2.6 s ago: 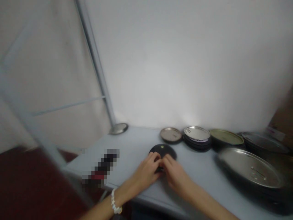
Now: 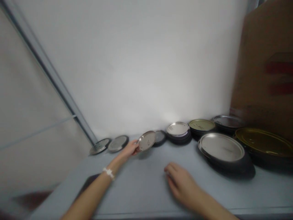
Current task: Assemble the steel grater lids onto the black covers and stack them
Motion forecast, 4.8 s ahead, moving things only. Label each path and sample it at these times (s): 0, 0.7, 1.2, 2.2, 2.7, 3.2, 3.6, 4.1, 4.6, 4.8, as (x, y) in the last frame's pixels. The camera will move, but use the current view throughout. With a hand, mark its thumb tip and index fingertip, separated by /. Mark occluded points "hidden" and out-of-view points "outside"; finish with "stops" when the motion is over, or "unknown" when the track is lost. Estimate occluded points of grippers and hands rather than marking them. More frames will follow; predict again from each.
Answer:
plain round steel lid: (146, 141) (159, 183) (160, 183) (164, 179) (169, 178) stops
pale perforated disc: (158, 136) (157, 136) (144, 150) (140, 159) (139, 158) (135, 178) (161, 171) (171, 145) (172, 142) (172, 143)
steel grater lid: hidden (157, 137) (144, 151) (140, 161) stops
round black cover: (159, 139) (158, 139) (147, 152) (144, 159) (144, 154) stops
left hand: (142, 145)/(142, 144) (153, 147)/(155, 143) (147, 154)/(149, 152) (138, 169)/(140, 157) (135, 167)/(138, 155) (131, 195)/(137, 177) (158, 192)/(161, 170) (170, 176)/(172, 176) (166, 173)/(167, 174) (158, 172)/(160, 176)
right hand: (170, 177)/(164, 175) (168, 167)/(165, 169) (167, 167)/(165, 169) (167, 172)/(162, 168) (163, 177)/(159, 177) (170, 164)/(167, 165) (166, 150)/(167, 155) (179, 137)/(177, 139) (182, 135)/(178, 136) (182, 135)/(179, 137)

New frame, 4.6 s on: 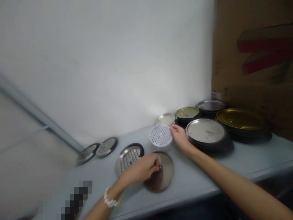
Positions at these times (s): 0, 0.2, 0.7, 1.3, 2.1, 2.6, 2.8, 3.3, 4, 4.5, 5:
pale perforated disc: (161, 136) (160, 136) (161, 138) (159, 164) (160, 171) stops
left hand: (157, 168)/(158, 168) (148, 169)/(151, 172) (147, 178)/(148, 181) (119, 194)/(124, 194) (151, 189)/(152, 177) (158, 196)/(160, 175) (156, 195)/(159, 175) (145, 182)/(148, 174) (157, 197)/(160, 178) (130, 174)/(131, 175) (115, 177)/(116, 178)
right hand: (169, 127)/(166, 129) (168, 127)/(166, 129) (168, 129)/(166, 131) (161, 147)/(159, 151) (165, 146)/(164, 149) (166, 151)/(164, 153) stops

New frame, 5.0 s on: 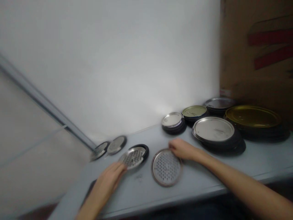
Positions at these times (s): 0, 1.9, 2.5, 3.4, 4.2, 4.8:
steel grater lid: (133, 158) (163, 160) (165, 166) (166, 167) (165, 164) (168, 162)
round black cover: (140, 153) (140, 153) (140, 153) (136, 145) (145, 155) (162, 161)
left hand: (125, 172)/(126, 173) (151, 155)/(150, 161) (154, 155)/(155, 153) (143, 147)/(151, 138) (145, 143)/(146, 142) (157, 149)/(160, 150)
right hand: (173, 149)/(171, 151) (174, 147)/(172, 134) (175, 183)/(173, 154) (175, 189)/(172, 157) (174, 181)/(174, 155) (176, 178)/(174, 155)

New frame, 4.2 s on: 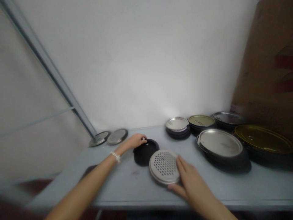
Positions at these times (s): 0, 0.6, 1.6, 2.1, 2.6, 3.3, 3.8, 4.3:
round black cover: (146, 152) (165, 162) (157, 160) (164, 160) (158, 163) (148, 169) stops
left hand: (146, 141)/(147, 140) (159, 149)/(161, 151) (150, 160)/(151, 162) (159, 152)/(162, 143) (168, 188)/(178, 181) (129, 173)/(132, 172) (119, 187)/(123, 180) (126, 185)/(124, 187)
right hand: (171, 185)/(174, 158) (174, 182)/(175, 159) (167, 156)/(168, 141) (175, 167)/(173, 162) (185, 163)/(182, 161) (178, 174)/(174, 175) (178, 174)/(175, 176) (179, 179)/(175, 181)

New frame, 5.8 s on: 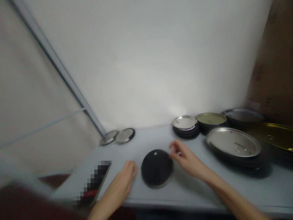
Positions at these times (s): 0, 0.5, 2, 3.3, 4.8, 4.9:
left hand: (136, 169)/(138, 173) (165, 156)/(170, 159) (170, 152)/(173, 154) (167, 157)/(171, 158) (169, 151)/(171, 153) (169, 150)/(171, 152)
right hand: (170, 152)/(168, 151) (166, 150)/(170, 160) (168, 150)/(168, 153) (170, 150)/(175, 147) (169, 150)/(174, 157) (170, 151)/(174, 157)

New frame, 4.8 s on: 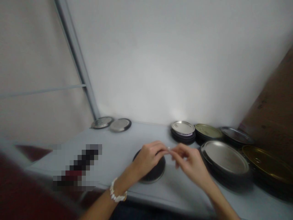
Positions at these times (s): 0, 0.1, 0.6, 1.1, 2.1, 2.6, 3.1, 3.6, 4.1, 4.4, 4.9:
tiny clear plastic bag: (168, 150) (170, 149) (170, 151) (169, 155) (168, 152) (168, 152) (168, 153) (167, 151) (166, 152) (164, 153) (162, 155)
left hand: (168, 151)/(169, 154) (167, 150)/(169, 153) (167, 154)/(168, 156) (169, 158)/(166, 158) (167, 154)/(166, 156) (164, 152)/(167, 154) (167, 155)/(168, 158) (163, 147)/(165, 143) (168, 143)/(176, 133) (154, 139)/(162, 128) (162, 151)/(161, 146)
right hand: (170, 151)/(172, 158) (171, 151)/(172, 158) (170, 152)/(174, 161) (169, 154)/(173, 163) (171, 154)/(171, 161) (171, 154)/(172, 161) (171, 153)/(173, 160) (172, 152)/(173, 157) (171, 157)/(171, 161) (172, 157)/(173, 160) (163, 153)/(166, 160)

